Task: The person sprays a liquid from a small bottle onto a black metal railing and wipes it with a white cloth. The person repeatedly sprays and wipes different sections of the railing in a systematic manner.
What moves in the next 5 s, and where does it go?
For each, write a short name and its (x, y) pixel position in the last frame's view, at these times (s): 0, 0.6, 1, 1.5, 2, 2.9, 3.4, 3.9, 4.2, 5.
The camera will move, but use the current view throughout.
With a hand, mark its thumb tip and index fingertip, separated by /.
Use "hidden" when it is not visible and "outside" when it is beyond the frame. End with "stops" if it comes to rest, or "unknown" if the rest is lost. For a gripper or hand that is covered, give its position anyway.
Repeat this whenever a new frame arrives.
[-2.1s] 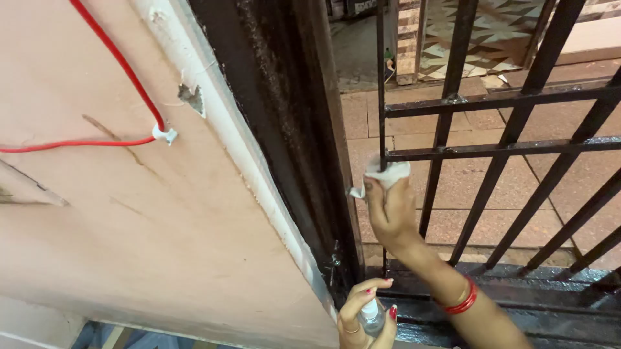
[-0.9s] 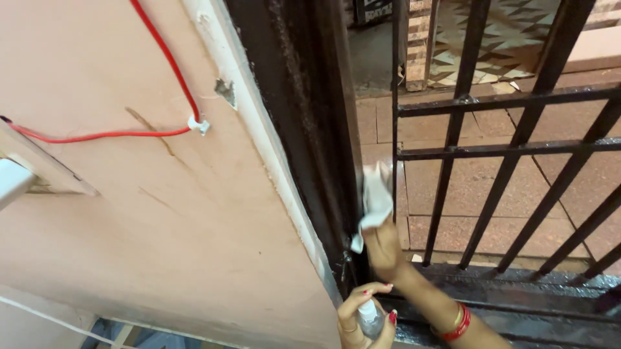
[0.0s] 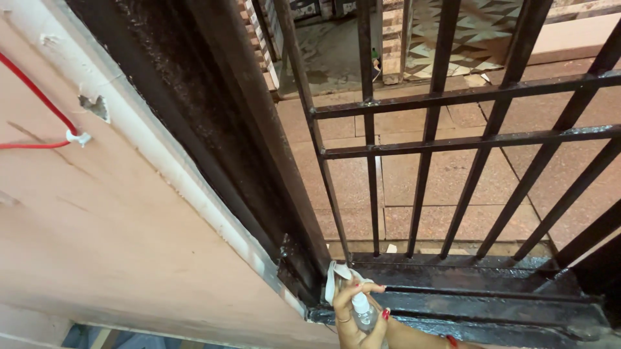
small clear spray bottle: (365, 314) (413, 293) (409, 286) (377, 298) (403, 254) (376, 179) (376, 181) (373, 184) stops
white cloth: (336, 277) (511, 275) (459, 284) (361, 268) (456, 280) (491, 205) (457, 201) (457, 256) (464, 243) (417, 249)
left hand: (385, 310)/(358, 287) (430, 293)/(412, 268) (425, 286)/(405, 261) (394, 290)/(368, 275) (411, 244)/(400, 229) (387, 182)/(373, 135) (390, 180)/(372, 140) (384, 184)/(377, 138) (385, 186)/(378, 142) (387, 185)/(379, 145)
right hand: (355, 306)/(347, 287) (519, 287)/(515, 272) (467, 318)/(461, 301) (367, 296)/(361, 280) (457, 296)/(462, 288) (488, 215)/(477, 213) (466, 195)/(463, 189) (453, 263)/(455, 250) (457, 251)/(462, 247) (414, 256)/(415, 240)

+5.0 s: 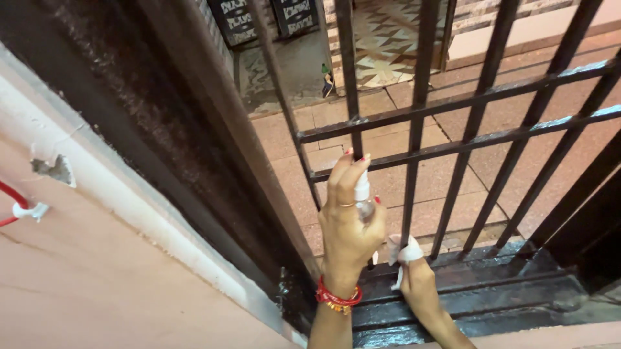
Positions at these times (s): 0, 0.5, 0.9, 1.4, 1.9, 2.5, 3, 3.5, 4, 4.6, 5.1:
small clear spray bottle: (364, 201) (367, 196) (480, 185) (500, 179) (501, 172) (490, 177) (495, 176) (495, 178) (499, 176) (485, 179) (500, 173)
white cloth: (407, 252) (440, 270) outside (492, 219) (578, 155) (528, 224) (511, 131) (612, 99) outside (514, 108) outside
left hand: (376, 197)/(364, 159) (378, 196)/(362, 156) (485, 182)/(493, 141) (503, 178)/(507, 138) (507, 170)/(507, 134) (503, 179)/(493, 141) (503, 174)/(500, 137) (504, 178)/(498, 142) (505, 174)/(507, 135) (494, 178)/(479, 136) (507, 171)/(505, 133)
right hand: (404, 259)/(403, 243) (466, 281)/(450, 263) (596, 170)/(594, 162) (496, 242)/(488, 224) (552, 164)/(554, 147) (513, 227)/(508, 219) (504, 149)/(500, 142) (582, 131)/(577, 110) (606, 126)/(605, 115) (522, 120)/(518, 119) outside

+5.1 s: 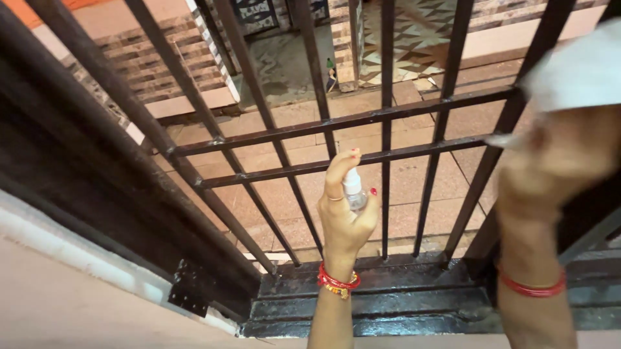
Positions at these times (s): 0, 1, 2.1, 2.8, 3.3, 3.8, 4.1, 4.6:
white cloth: (577, 74) (506, 150) (431, 235) (428, 227) (431, 255) (410, 244) (398, 200) (395, 227)
right hand: (497, 100)/(497, 73) (477, 160)/(478, 144) (416, 242)/(422, 229) (418, 232)/(414, 220) (431, 274)/(427, 252) (409, 263)/(406, 241) (387, 211)/(384, 199) (386, 227)/(383, 224)

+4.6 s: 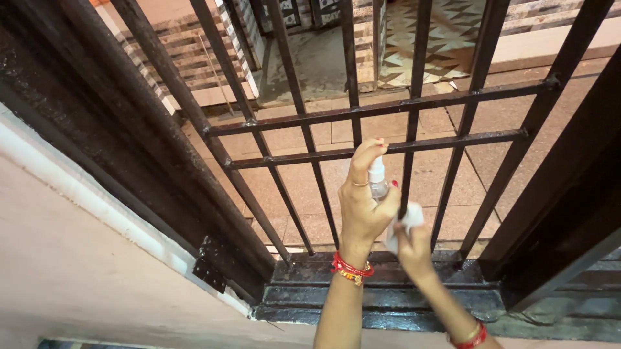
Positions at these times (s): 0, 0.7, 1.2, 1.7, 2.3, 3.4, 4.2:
small clear spray bottle: (378, 183) (377, 184) (371, 185) (351, 215) (317, 255) (306, 280) (286, 283)
white cloth: (408, 223) (412, 260) (381, 251) (385, 275) (365, 179) (377, 271) (346, 194)
left hand: (391, 183)/(380, 148) (389, 184)/(379, 149) (382, 186)/(372, 150) (362, 216)/(359, 179) (326, 259)/(320, 225) (316, 282)/(308, 249) (303, 280)/(283, 252)
right hand: (399, 223)/(396, 220) (410, 286)/(411, 263) (374, 271)/(371, 251) (394, 288)/(385, 268) (366, 173)/(363, 181) (379, 297)/(370, 273) (339, 221)/(325, 203)

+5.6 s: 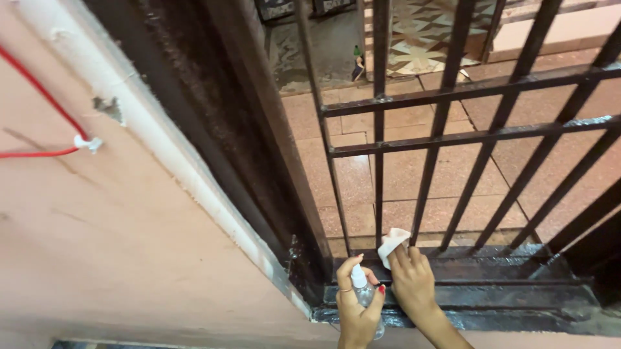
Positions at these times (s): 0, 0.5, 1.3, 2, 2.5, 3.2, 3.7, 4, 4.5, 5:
small clear spray bottle: (365, 294) (351, 294) (346, 292) (343, 296) (337, 306) (340, 303) (340, 302) (327, 307) (312, 301) (329, 306)
white cloth: (393, 245) (388, 251) (381, 243) (386, 260) (338, 176) (362, 247) (361, 260) (347, 201) (324, 204) (342, 262)
left hand: (381, 287)/(359, 257) (368, 290)/(344, 261) (362, 285)/(338, 258) (360, 289)/(335, 262) (354, 299)/(327, 272) (357, 296)/(332, 267) (356, 295)/(332, 268) (348, 296)/(317, 272) (335, 288)/(301, 269) (348, 294)/(318, 272)
right hand: (397, 272)/(391, 247) (380, 256)/(382, 252) (370, 241)/(371, 236) (387, 271)/(380, 254) (314, 183)/(320, 186) (349, 263)/(348, 257) (368, 282)/(367, 272) (339, 217)/(336, 201) (304, 234)/(303, 234) (331, 291)/(330, 286)

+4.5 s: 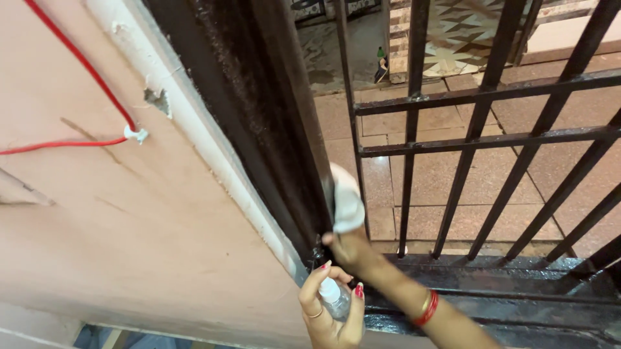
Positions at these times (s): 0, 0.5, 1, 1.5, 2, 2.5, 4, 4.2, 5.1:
small clear spray bottle: (336, 301) (352, 306) (368, 310) (451, 287) (469, 294) (448, 299) (506, 278) (516, 281) (472, 291)
white cloth: (346, 203) (361, 262) (368, 279) (547, 283) (471, 292) (460, 280) outside outside outside
left hand: (359, 289)/(325, 267) (370, 295)/(341, 271) (386, 303)/(358, 275) (466, 294)/(455, 258) (482, 295)/(474, 261) (464, 302)/(449, 268) (519, 273)/(502, 246) (527, 276)/(510, 247) (486, 285)/(463, 254)
right hand: (325, 231)/(324, 231) (350, 291)/(348, 286) (385, 306)/(378, 282) (567, 314)/(561, 278) (436, 293)/(442, 267) (440, 299)/(436, 272) outside outside (617, 294)/outside

